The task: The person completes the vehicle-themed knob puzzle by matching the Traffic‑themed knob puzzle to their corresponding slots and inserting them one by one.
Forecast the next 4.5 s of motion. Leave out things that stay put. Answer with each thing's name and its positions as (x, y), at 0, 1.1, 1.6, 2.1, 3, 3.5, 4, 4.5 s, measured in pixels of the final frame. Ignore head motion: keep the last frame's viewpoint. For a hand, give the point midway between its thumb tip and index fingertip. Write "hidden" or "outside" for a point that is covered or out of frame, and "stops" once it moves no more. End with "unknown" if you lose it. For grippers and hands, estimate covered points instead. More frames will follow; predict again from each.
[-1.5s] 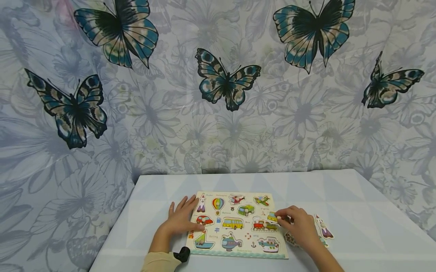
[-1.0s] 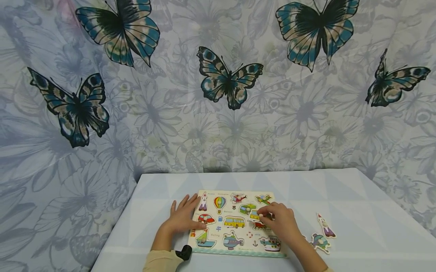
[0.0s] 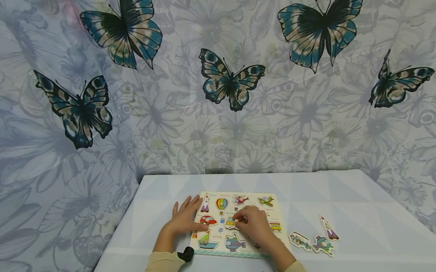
right hand: (233, 223) (234, 225) (234, 225) (234, 225) (252, 223) (271, 230) (285, 236) (294, 241)

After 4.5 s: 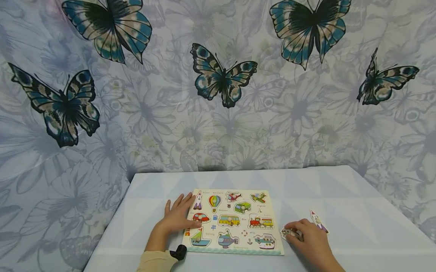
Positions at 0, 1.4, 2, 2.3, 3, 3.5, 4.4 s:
white ship puzzle piece: (292, 236) (292, 236) (289, 236) (287, 234) (269, 241) (265, 242) (265, 242)
right hand: (286, 236) (293, 239) (289, 237) (286, 237) (271, 243) (266, 245) (265, 247)

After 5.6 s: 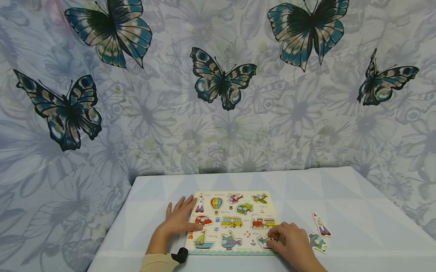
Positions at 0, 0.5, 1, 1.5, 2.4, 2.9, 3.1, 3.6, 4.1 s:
rocket puzzle piece: (321, 224) (321, 224) (321, 224) (319, 223) (319, 222) (318, 222) (315, 220) (300, 211) (273, 205)
right hand: (267, 243) (286, 227) (309, 221) (321, 221) (321, 225) (320, 223) (318, 221) (302, 211) (274, 205)

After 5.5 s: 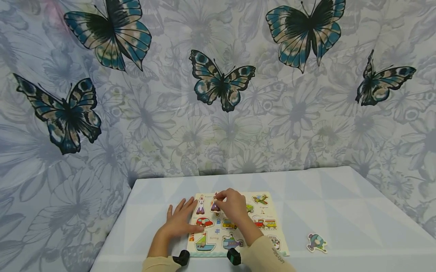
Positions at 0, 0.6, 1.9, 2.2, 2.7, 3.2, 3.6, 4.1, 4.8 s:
rocket puzzle piece: (216, 202) (206, 203) (200, 206) stops
right hand: (214, 202) (205, 200) (199, 205) (199, 205) (200, 204) (201, 203) (212, 201) (233, 203) (264, 210)

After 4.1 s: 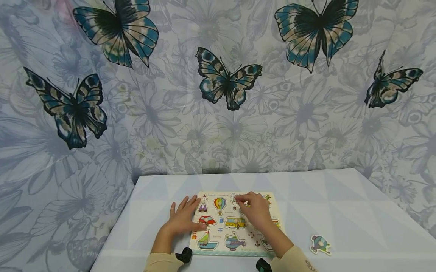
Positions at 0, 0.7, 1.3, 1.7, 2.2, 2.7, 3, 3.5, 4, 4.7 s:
right hand: (237, 202) (267, 210) (289, 219) (302, 228) (315, 235) (318, 243) (318, 245) (320, 246) (321, 247) (317, 244)

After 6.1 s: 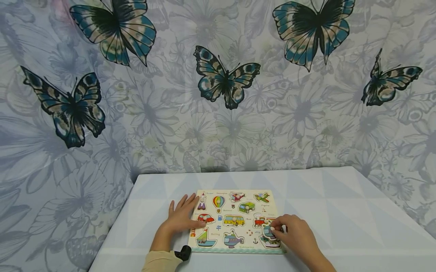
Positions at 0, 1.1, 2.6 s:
submarine puzzle piece: (270, 230) (232, 238) (232, 240)
right hand: (272, 234) (233, 239) (231, 244)

